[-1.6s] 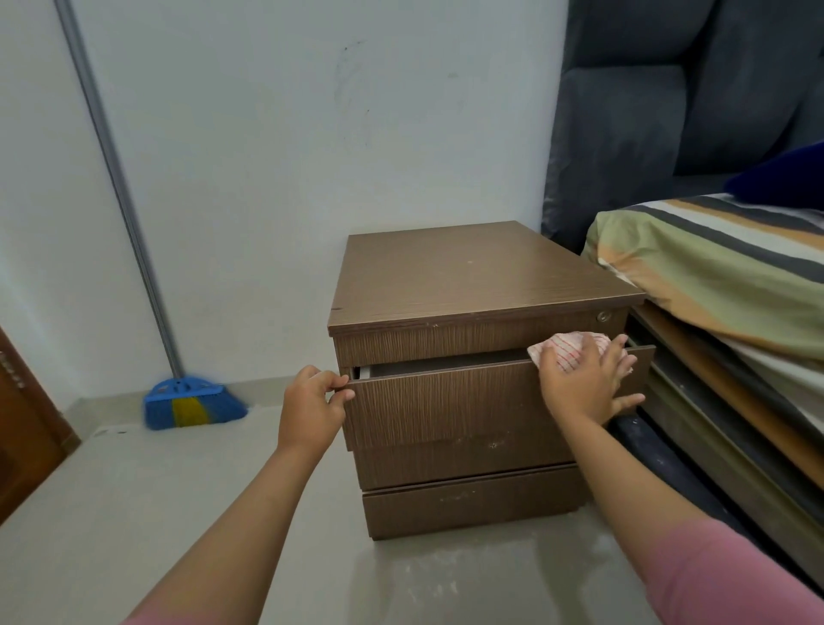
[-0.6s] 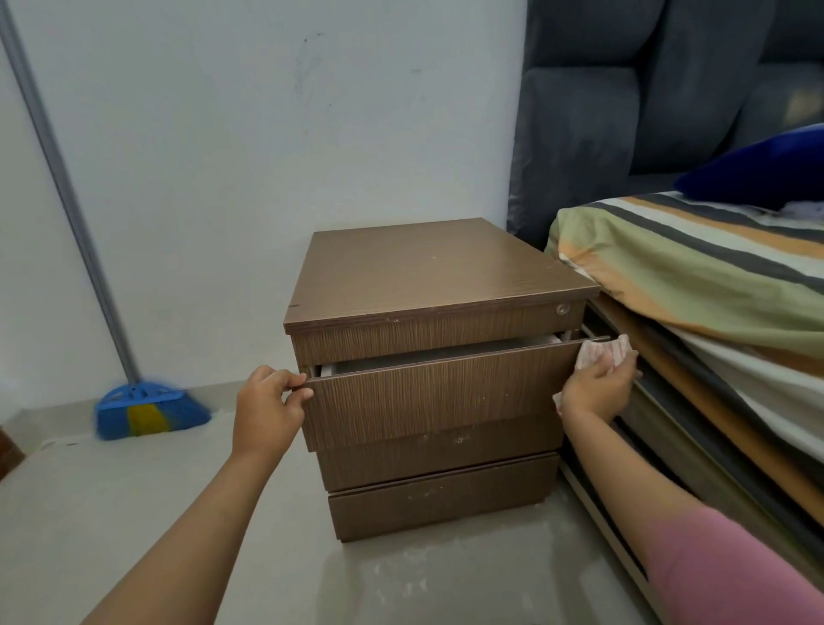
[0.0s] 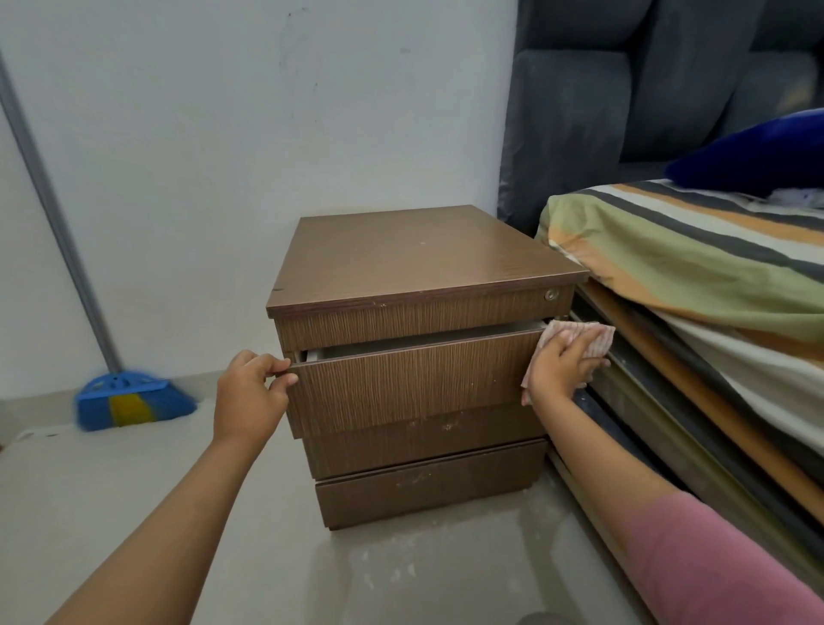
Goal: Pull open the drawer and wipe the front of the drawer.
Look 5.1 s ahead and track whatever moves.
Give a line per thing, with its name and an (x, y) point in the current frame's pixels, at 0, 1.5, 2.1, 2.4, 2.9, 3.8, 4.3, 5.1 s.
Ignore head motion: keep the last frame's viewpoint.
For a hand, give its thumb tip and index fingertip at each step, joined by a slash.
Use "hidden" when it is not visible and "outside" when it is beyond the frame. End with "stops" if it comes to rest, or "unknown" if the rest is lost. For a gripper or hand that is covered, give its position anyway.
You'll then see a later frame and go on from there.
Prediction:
pink and white checked cloth: (569, 348) (590, 323) (577, 335) (571, 355) (529, 348) (422, 385) (409, 375) (352, 393)
right hand: (568, 333)/(601, 328) (581, 316)/(605, 301) (567, 329)/(590, 310) (567, 348)/(603, 334) (512, 343)/(545, 323) (403, 382)/(441, 351) (388, 370)/(426, 340) (328, 390)/(374, 360)

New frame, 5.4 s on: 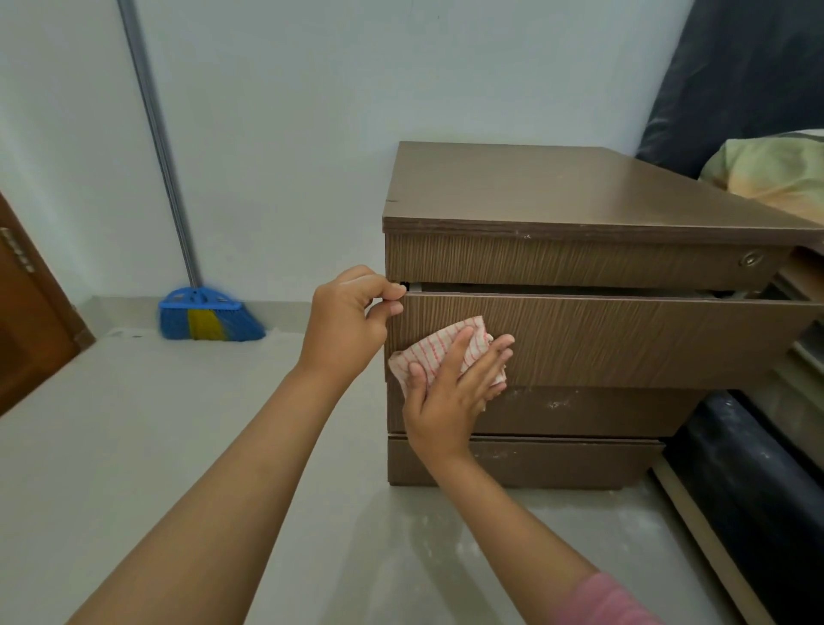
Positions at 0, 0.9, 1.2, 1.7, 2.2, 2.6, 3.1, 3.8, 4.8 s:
pink and white checked cloth: (447, 360) (538, 340) (536, 338) (536, 348) (528, 368) (454, 405) (479, 403) (600, 412) (679, 415)
brown wood-grain drawer: (582, 341) (569, 345) (581, 347) (566, 349) stops
brown wood-grain drawer: (541, 411) (541, 411) (541, 411) (541, 411) (540, 420) (547, 432) (552, 441) stops
left hand: (395, 302)/(401, 292) (395, 284)/(400, 273) (403, 302)/(398, 270) (404, 382)/(391, 357) (394, 378)/(395, 365) (393, 392)/(393, 380) stops
right hand: (421, 358)/(475, 325) (516, 333)/(570, 304) (513, 335)/(565, 303) (526, 351)/(555, 309) (520, 367)/(553, 330) (443, 399)/(475, 368) (466, 395)/(499, 368) (595, 400)/(620, 375) (677, 401)/(698, 377)

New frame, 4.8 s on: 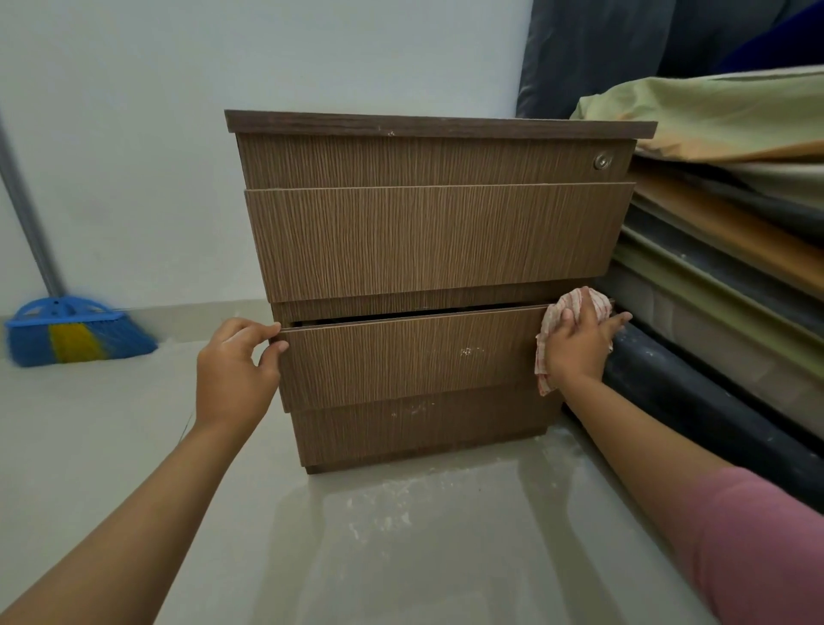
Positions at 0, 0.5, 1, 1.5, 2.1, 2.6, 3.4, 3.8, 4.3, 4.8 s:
pink and white checked cloth: (572, 325) (585, 322) (565, 354) (564, 328) (554, 333) (527, 356) (487, 343) (418, 366) (391, 349) (373, 380)
right hand: (568, 310)/(582, 287) (585, 308)/(619, 284) (578, 335)/(614, 337) (552, 310)/(588, 306) (538, 315)/(576, 307) (506, 337)/(546, 333) (454, 333)/(504, 312) (384, 361)/(435, 334) (354, 342)/(407, 312) (336, 387)/(378, 348)

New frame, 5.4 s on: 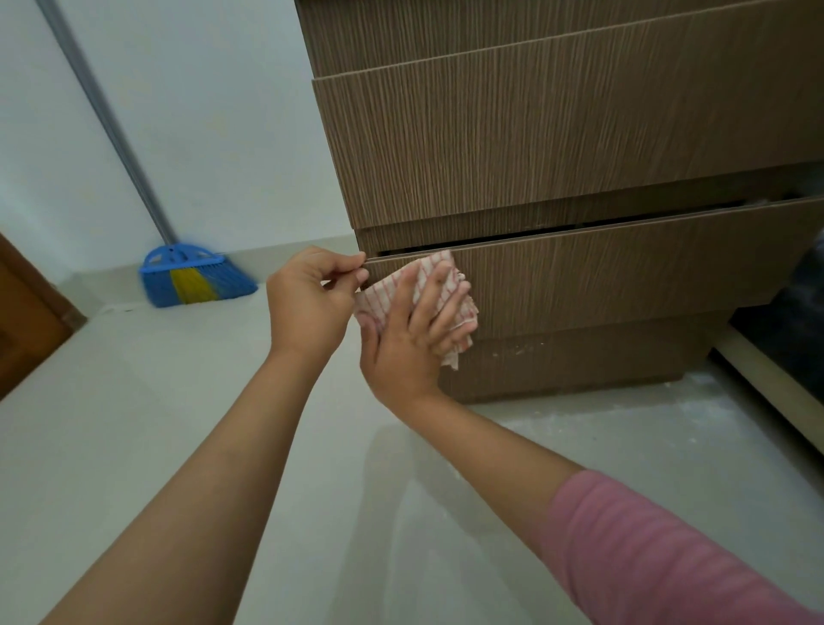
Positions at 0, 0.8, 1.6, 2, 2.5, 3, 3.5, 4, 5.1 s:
pink and white checked cloth: (420, 302) (597, 272) (589, 253) (584, 266) (581, 306) (448, 373) (491, 369) (587, 354) (711, 341)
brown wood-grain drawer: (586, 283) (583, 284) (575, 266) (563, 272) stops
brown wood-grain drawer: (554, 363) (554, 363) (554, 363) (554, 363) (546, 356) (563, 379) (561, 385) (564, 387) (574, 387)
left hand: (360, 268)/(362, 252) (361, 267)/(361, 254) (371, 273)/(362, 242) (387, 358)/(383, 343) (386, 353)/(387, 347) (386, 374)/(386, 378) stops
right hand: (370, 306)/(426, 263) (544, 285)/(610, 232) (544, 257)/(615, 215) (541, 263)/(607, 228) (566, 299)/(608, 266) (429, 366)/(461, 333) (463, 353)/(514, 334) (560, 344)/(615, 327) (692, 325)/(743, 310)

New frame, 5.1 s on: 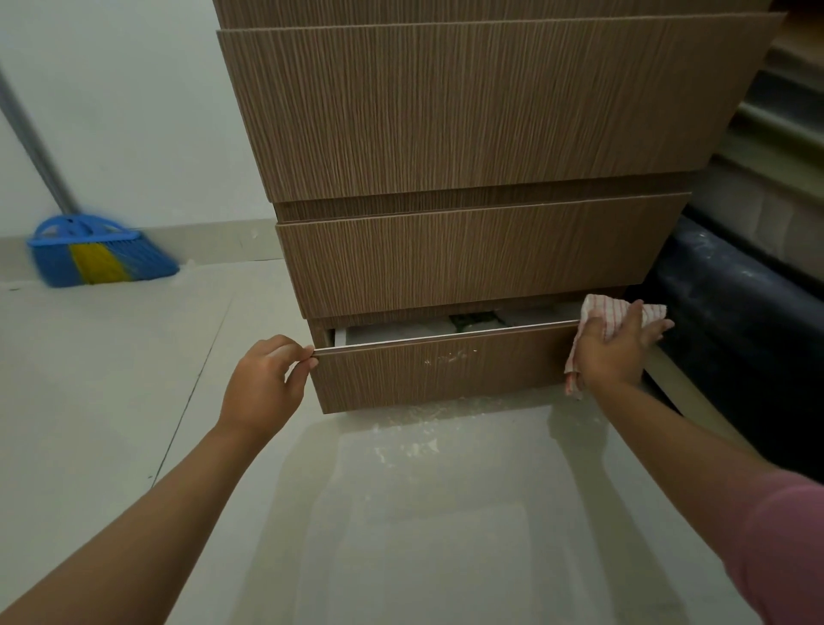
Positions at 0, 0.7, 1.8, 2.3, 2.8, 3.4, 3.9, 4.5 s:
pink and white checked cloth: (612, 329) (609, 357) (587, 353) (608, 336) (575, 351) (557, 357) (506, 360) (457, 359)
right hand: (596, 314)/(637, 301) (625, 342)/(653, 330) (599, 334)/(632, 330) (601, 322)/(635, 314) (573, 337)/(608, 328) (549, 341)/(587, 337) (479, 348)/(521, 342) (424, 355)/(471, 338)

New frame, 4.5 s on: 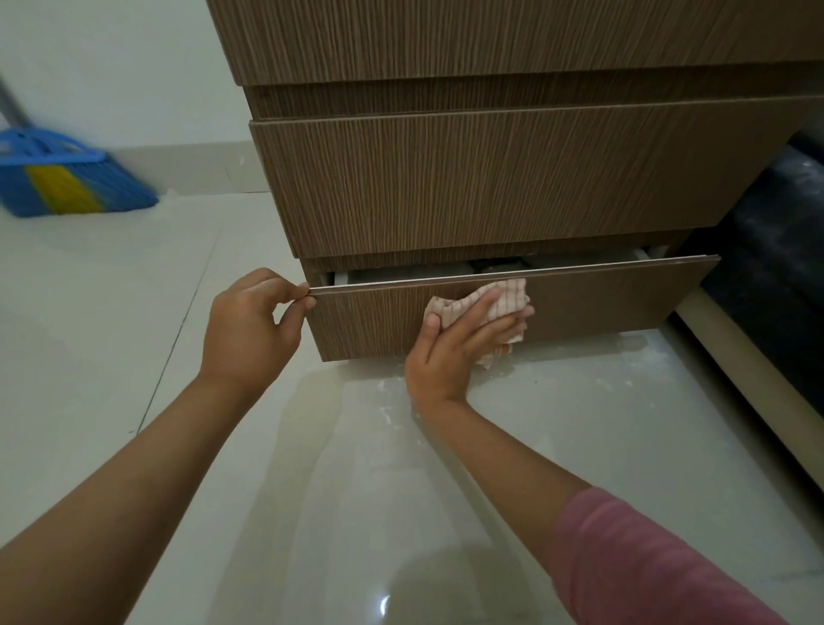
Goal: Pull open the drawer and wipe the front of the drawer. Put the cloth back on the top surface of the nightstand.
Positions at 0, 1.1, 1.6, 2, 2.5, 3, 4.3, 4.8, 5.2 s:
pink and white checked cloth: (480, 313) (467, 304) (377, 327) (427, 305) (380, 329) (478, 312) (441, 280) (399, 300) (398, 348)
left hand: (309, 297)/(303, 293) (308, 293)/(303, 292) (307, 292)/(305, 289) (305, 291)/(304, 287) (304, 290)/(304, 286) (306, 287)/(302, 284) (357, 293)/(344, 269) (367, 298)/(383, 263) (350, 303)/(387, 251)
right hand: (441, 307)/(498, 289) (422, 303)/(490, 275) (336, 332)/(386, 298) (383, 310)/(446, 280) (339, 335)/(386, 300) (436, 322)/(481, 280) (445, 304)/(440, 259) (388, 343)/(386, 268) (400, 356)/(389, 264)

